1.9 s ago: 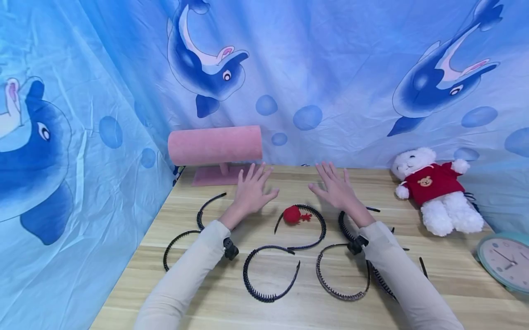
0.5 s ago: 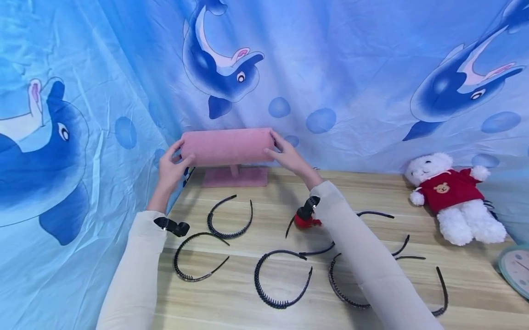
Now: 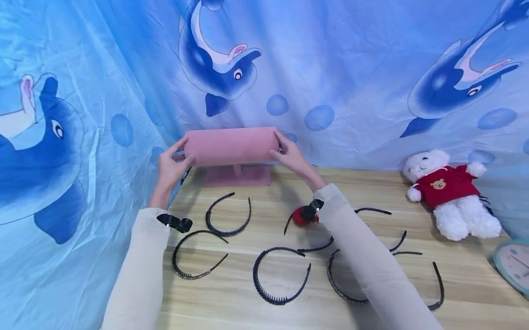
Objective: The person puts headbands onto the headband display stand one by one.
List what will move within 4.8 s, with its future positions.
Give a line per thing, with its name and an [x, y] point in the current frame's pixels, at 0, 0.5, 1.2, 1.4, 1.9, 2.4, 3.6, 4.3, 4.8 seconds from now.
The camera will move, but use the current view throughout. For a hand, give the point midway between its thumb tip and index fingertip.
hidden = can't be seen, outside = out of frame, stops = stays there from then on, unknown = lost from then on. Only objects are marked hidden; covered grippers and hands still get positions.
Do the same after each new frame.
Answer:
pink headband display stand: [232, 149] [258, 153] [299, 155] [308, 154] [320, 154] [324, 153] stops
black toothed headband: [377, 212] [377, 212] [377, 212] [377, 212] [377, 212] [377, 212] [377, 212] [377, 212] [388, 218]
left hand: [183, 146] [210, 148] [253, 148] [262, 148] [275, 147] [279, 146] [333, 173] [359, 231] [360, 240]
right hand: [268, 139] [297, 142] [342, 147] [352, 147] [364, 145] stops

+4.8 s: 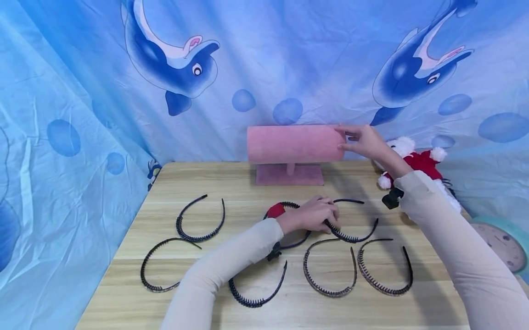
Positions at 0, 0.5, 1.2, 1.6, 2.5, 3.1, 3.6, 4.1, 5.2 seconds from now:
black toothed headband: [334, 230] [340, 234] [342, 197] [314, 182] [246, 177] [232, 173] [224, 167] [231, 152] [247, 146]
left hand: [334, 233] [335, 231] [324, 204] [301, 188] [236, 181] [221, 179] [212, 172] [224, 154] [243, 138]

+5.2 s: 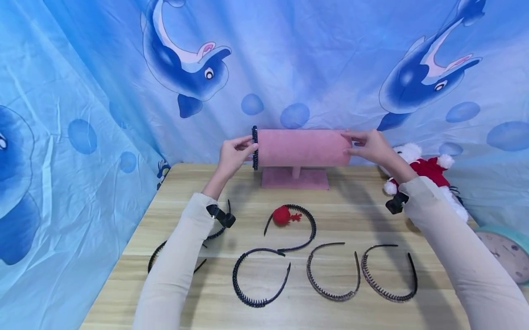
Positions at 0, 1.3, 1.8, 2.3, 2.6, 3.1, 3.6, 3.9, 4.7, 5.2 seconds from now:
black toothed headband: [255, 148] [261, 149] [261, 148] [268, 147] [269, 147] [271, 147] [281, 147] [290, 147] [295, 146] [297, 147]
left hand: [250, 140] [257, 144] [259, 144] [265, 141] [268, 142] [269, 149] [282, 146] [290, 145] [296, 138] [297, 143]

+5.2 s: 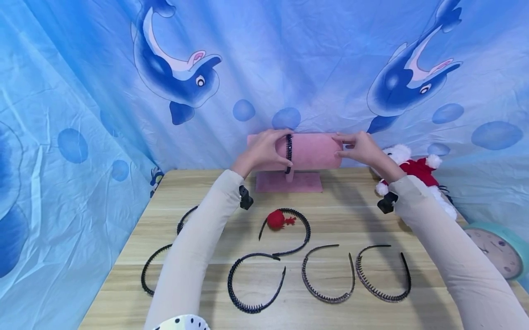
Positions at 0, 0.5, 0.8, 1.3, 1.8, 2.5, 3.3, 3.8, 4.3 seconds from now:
black toothed headband: [289, 151] [296, 150] [304, 151] [314, 150] [321, 151] stops
left hand: [289, 147] [295, 143] [304, 144] [314, 146] [322, 147] [323, 150] [352, 236] [359, 259] [357, 262]

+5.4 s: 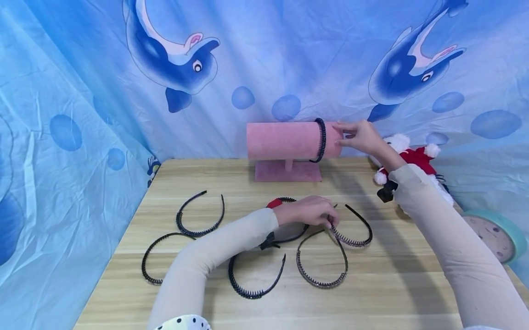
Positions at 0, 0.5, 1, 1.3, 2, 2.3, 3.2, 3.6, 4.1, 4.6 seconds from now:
pink rhinestone toothed headband: [352, 243] [351, 223] [348, 203] [343, 198] [316, 169] [306, 166] [252, 166] [233, 157] [224, 156] [224, 138]
left hand: [330, 230] [329, 220] [331, 205] [324, 198] [300, 176] [290, 174] [232, 175] [213, 167] [208, 166] [212, 150]

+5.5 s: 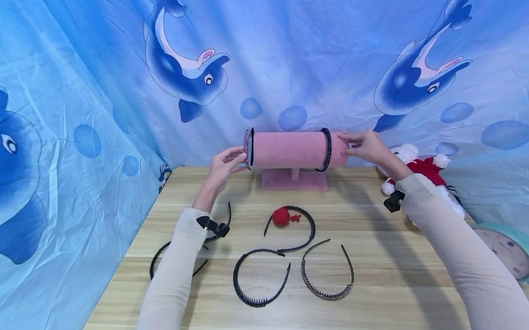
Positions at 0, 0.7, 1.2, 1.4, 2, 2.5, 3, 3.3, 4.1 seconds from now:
pink rhinestone toothed headband: [248, 145] [254, 147] [254, 149] [255, 149] [255, 149] [256, 149] [256, 149] [257, 150] [265, 151]
left hand: [240, 152] [247, 149] [247, 150] [248, 151] [248, 150] [249, 140] [256, 145] [258, 145] [266, 146]

